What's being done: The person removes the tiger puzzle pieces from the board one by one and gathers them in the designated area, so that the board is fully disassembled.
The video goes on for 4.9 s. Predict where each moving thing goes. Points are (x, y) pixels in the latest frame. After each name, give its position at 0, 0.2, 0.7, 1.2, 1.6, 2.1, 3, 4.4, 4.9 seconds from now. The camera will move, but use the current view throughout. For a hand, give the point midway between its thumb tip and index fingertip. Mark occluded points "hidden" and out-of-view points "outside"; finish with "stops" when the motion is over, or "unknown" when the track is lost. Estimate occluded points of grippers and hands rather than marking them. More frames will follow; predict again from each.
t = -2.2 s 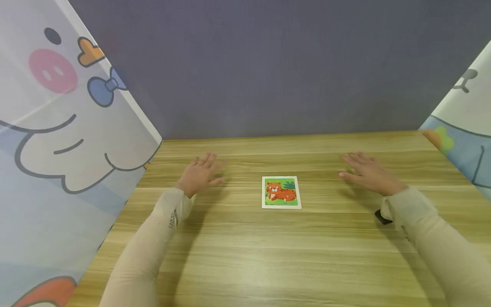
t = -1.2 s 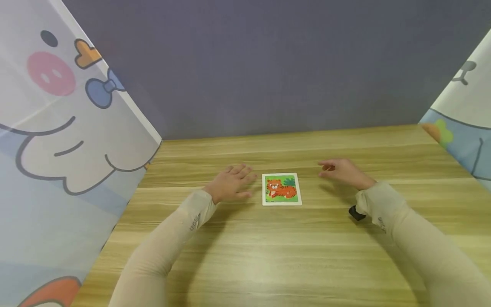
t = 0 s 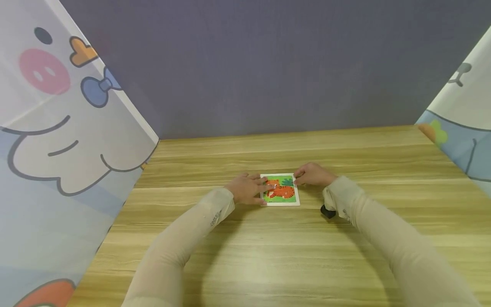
right hand: (295, 182) (293, 182) (290, 182) (289, 184) (289, 184) (288, 184) (288, 184) (281, 178) (288, 180)

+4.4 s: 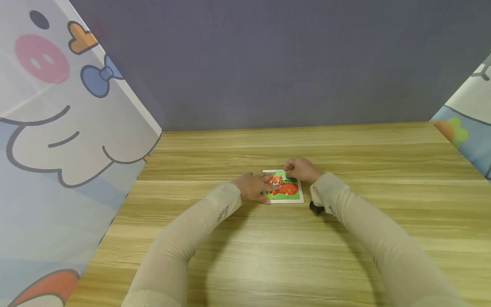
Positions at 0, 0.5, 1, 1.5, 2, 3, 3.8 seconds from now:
green leaf puzzle piece: (291, 178) (291, 177) (291, 177) (291, 175) (293, 175) (296, 173) (313, 167)
right hand: (287, 175) (293, 177) (293, 173) (294, 172) (297, 173) (299, 170) (317, 162)

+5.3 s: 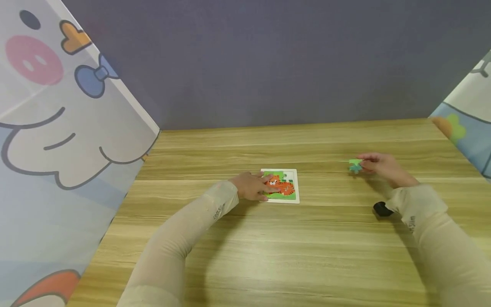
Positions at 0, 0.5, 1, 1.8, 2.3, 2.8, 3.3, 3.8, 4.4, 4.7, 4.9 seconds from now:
green leaf puzzle piece: (355, 166) (365, 164) (369, 169) (369, 172) stops
right hand: (363, 160) (373, 159) (378, 163) (379, 167) (379, 167) (358, 165) (337, 167) (319, 177) (302, 187) (296, 188) (295, 188)

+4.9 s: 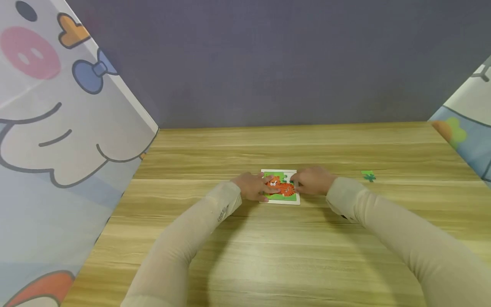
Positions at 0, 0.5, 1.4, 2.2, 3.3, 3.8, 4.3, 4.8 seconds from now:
orange tiger-back puzzle piece: (289, 187) (288, 187) (289, 189) (302, 189) (339, 188) (349, 191) (359, 193) (371, 190)
right hand: (295, 189) (294, 188) (296, 191) (306, 186) (345, 184) (356, 187) (367, 188) (380, 186)

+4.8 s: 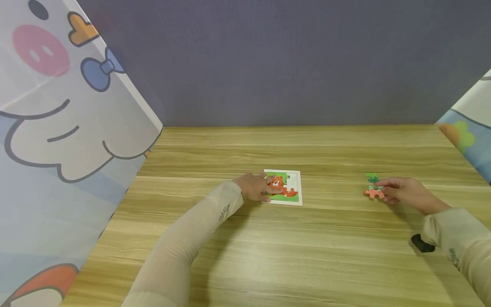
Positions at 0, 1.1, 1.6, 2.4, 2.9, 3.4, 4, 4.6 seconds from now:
right hand: (384, 188) (391, 189) (391, 189) (384, 187) (359, 185) (327, 185) (304, 189) (298, 192)

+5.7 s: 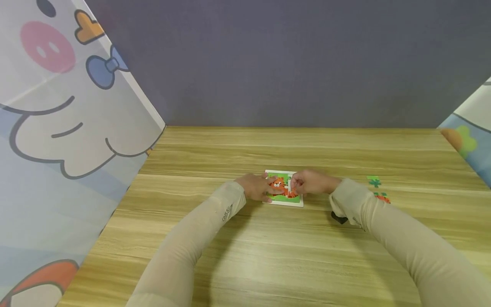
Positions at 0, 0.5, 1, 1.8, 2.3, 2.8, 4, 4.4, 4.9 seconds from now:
orange and green corner puzzle piece: (293, 197) (300, 196) (318, 195) (334, 201) (348, 204) (368, 208) (390, 216) stops
right hand: (297, 195) (302, 193) (321, 192) (337, 196) (352, 199) (370, 202) (392, 209) (395, 213) (396, 212)

